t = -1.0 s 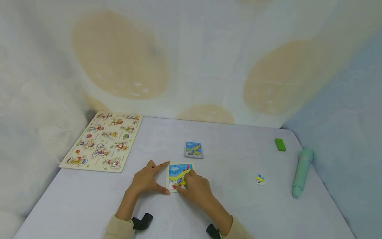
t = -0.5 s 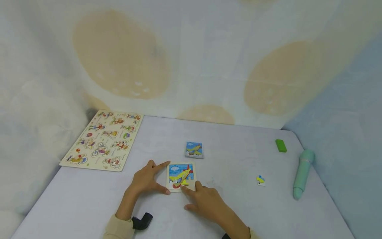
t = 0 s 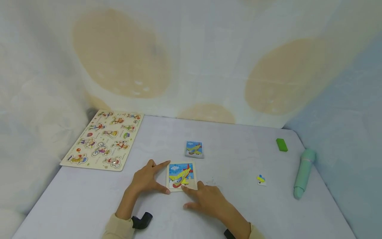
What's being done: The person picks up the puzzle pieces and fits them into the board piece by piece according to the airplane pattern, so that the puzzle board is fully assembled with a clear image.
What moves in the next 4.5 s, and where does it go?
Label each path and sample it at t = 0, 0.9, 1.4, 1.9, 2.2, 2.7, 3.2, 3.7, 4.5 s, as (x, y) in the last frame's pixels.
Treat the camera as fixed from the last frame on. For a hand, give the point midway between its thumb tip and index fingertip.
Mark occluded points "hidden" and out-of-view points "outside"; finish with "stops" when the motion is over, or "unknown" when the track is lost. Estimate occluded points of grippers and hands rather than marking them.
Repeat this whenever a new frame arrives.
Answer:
right hand: (183, 198) (189, 196) (216, 191) (235, 186) (242, 186) (258, 183) (262, 181) stops

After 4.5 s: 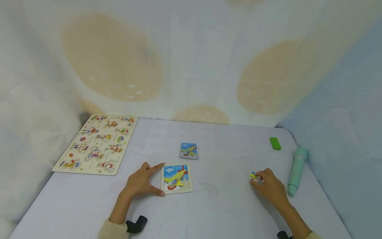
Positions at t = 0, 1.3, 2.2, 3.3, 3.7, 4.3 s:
yellow, blue and white puzzle piece: (255, 177) (256, 179) (230, 178) (192, 183) (185, 183) (185, 184)
right hand: (254, 179) (252, 179) (228, 179) (190, 185) (185, 184) (186, 190)

